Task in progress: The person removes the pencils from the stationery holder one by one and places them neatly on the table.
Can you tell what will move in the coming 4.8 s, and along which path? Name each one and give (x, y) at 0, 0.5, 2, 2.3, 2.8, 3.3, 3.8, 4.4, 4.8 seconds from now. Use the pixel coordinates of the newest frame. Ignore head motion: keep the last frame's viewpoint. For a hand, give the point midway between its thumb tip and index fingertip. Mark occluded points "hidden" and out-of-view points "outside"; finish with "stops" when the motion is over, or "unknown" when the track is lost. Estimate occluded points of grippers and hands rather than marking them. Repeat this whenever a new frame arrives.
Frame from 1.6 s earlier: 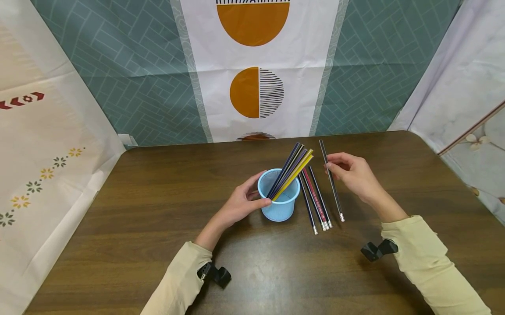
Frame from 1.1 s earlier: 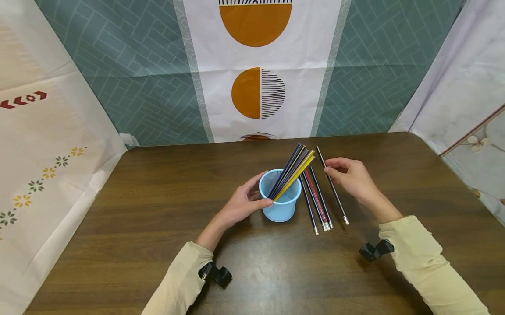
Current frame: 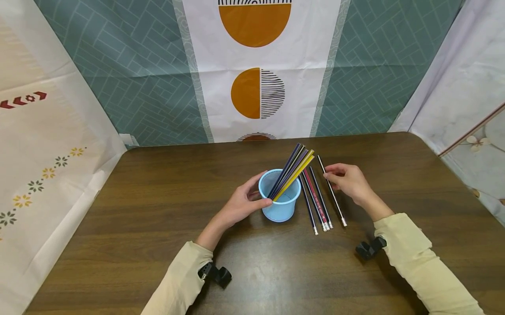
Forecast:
black pencil: (331, 191) (330, 192) (326, 197) (327, 196) (327, 197) (329, 201) stops
right hand: (322, 173) (322, 176) (318, 180) (318, 180) (319, 179) (321, 177) (315, 172) (304, 177) (299, 178)

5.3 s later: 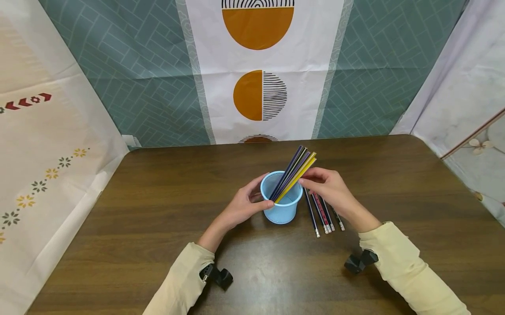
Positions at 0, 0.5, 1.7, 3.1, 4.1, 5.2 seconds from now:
yellow pencil: (295, 181) (294, 181) (300, 178) (311, 168) (325, 155) (328, 163)
right hand: (297, 179) (293, 179) (302, 173) (311, 164) (326, 150) (327, 156)

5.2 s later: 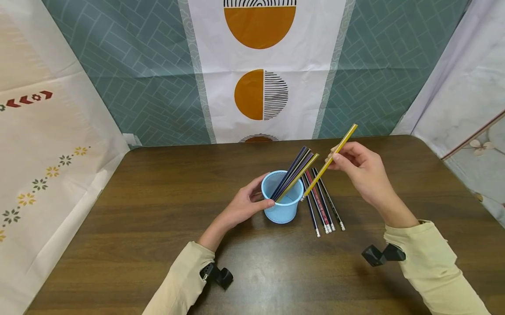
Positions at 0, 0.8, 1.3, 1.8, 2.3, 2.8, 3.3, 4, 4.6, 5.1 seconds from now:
yellow pencil: hidden hidden hidden (339, 179) (338, 184) (338, 189) (337, 195) (332, 198) stops
right hand: (328, 156) (329, 158) (327, 160) (327, 163) (329, 167) (329, 171) (327, 177) (325, 182) stops

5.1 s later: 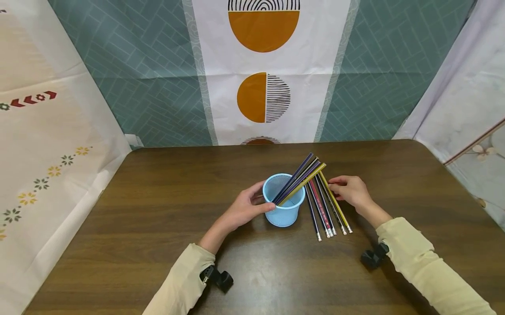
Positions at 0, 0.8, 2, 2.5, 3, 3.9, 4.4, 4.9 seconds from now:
yellow pencil: (302, 185) (302, 185) (302, 185) (302, 185) (302, 185) (306, 182) (310, 179) (315, 176)
right hand: (326, 185) (328, 180) (307, 183) (304, 183) (302, 182) (307, 178) (313, 172) (319, 166)

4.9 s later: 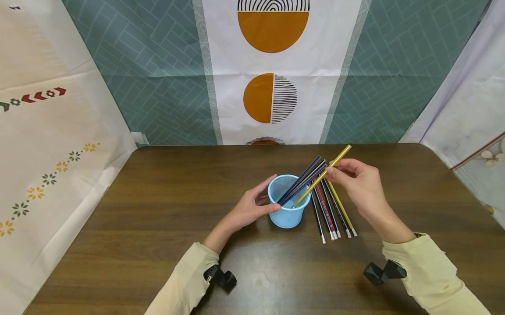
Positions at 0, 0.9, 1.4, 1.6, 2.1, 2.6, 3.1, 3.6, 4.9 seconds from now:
yellow pencil: (321, 178) (333, 159) (335, 154) (338, 152) (339, 161) (343, 169) (347, 181) (347, 188) (351, 199)
right hand: (326, 168) (335, 149) (335, 144) (337, 143) (335, 148) (338, 151) (340, 160) (337, 167) (338, 180)

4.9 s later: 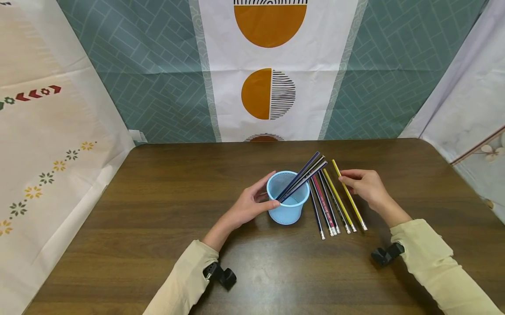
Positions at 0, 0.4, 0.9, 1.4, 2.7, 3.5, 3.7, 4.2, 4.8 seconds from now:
right hand: (337, 176) (336, 179) (334, 181) (334, 181) (334, 183) (335, 182) (332, 181) (322, 183) (311, 180)

